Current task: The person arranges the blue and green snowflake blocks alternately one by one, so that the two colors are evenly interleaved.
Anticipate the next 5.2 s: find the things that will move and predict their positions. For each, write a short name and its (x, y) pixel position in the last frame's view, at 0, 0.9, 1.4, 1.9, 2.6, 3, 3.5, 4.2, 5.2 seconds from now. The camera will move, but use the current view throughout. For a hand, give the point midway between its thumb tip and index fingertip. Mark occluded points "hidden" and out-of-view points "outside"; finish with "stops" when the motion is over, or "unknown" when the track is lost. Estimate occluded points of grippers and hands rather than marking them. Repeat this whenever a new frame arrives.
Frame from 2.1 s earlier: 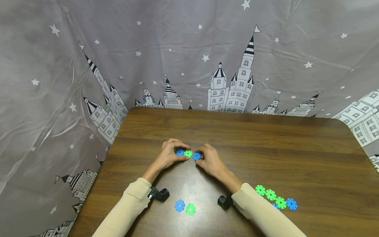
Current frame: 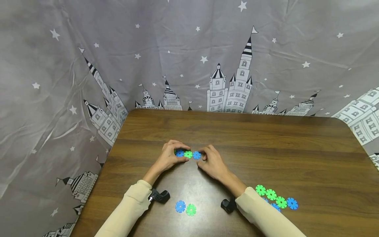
green snowflake block: (191, 210) (191, 210) (191, 210) (191, 210) (192, 212) (194, 210) (199, 202) (205, 185) (207, 172)
left hand: (182, 154) (187, 154) (190, 154) stops
right hand: (192, 156) (194, 175) (187, 198) (184, 211) (184, 212) (186, 211) (192, 202) (198, 185) (199, 172)

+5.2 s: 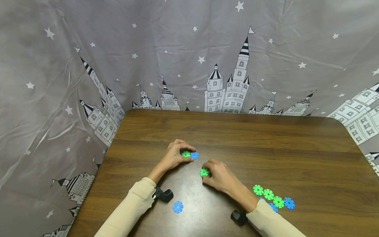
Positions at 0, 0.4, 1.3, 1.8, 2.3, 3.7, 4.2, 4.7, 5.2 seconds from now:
green snowflake block: (204, 172) (204, 170) (203, 160) (203, 157) stops
left hand: (188, 155) (188, 155) (188, 155) (188, 155) (188, 155) (194, 155) stops
right hand: (196, 173) (196, 170) (196, 160) (195, 157) (195, 156) (192, 178) (185, 200) (173, 207) (171, 209)

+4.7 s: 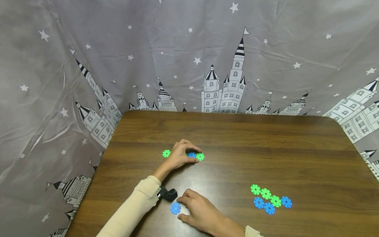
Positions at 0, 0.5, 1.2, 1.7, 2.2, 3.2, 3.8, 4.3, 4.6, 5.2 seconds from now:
blue snowflake block: (175, 208) (175, 211) (177, 214) (190, 203) (196, 192) (203, 174) (206, 165) (208, 161) (208, 159) (208, 157)
right hand: (171, 208) (168, 210) (171, 213) (183, 202) (190, 192) (196, 174) (199, 165) (201, 161) (202, 159) (202, 158)

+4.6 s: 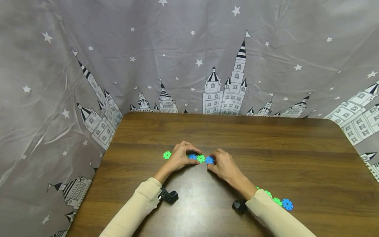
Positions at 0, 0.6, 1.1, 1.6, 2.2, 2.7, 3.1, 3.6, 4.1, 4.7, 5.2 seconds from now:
green snowflake block: (257, 191) (257, 191) (257, 191) (257, 191) (257, 191) (257, 191) (257, 191) (258, 190) (258, 190) (253, 189) (247, 189)
left hand: (194, 158) (194, 158) (193, 158) (194, 158) (194, 158) (200, 158) (203, 158) stops
right hand: (203, 161) (203, 159) (203, 159) (203, 159) (207, 163) (231, 175) (246, 182) (249, 188) (248, 188) (244, 189) (238, 188)

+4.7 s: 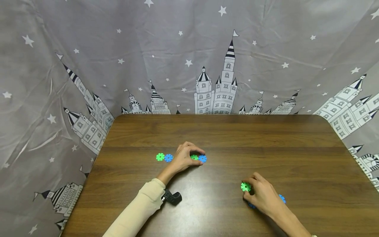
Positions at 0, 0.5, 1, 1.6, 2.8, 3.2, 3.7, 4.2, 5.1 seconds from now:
green snowflake block: (245, 187) (239, 187) (232, 183) (224, 178) (213, 165) (212, 162) (211, 159) stops
right hand: (237, 187) (231, 187) (225, 184) (217, 178) (206, 165) (204, 162) (204, 160) stops

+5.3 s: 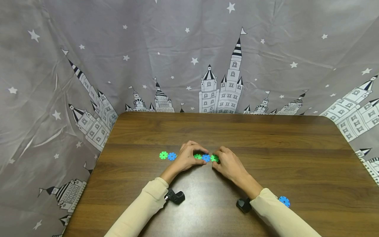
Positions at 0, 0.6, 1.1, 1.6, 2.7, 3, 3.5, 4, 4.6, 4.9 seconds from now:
blue snowflake block: hidden (257, 203) (257, 203) (257, 203) (257, 203) (255, 202) (252, 201) (248, 198) (241, 190) (238, 186)
left hand: (200, 158) (201, 158) (204, 158) (208, 158) stops
right hand: (207, 158) (215, 160) (238, 177) (248, 194) (247, 201) (246, 201) (242, 199) (239, 196) (232, 190) (230, 186)

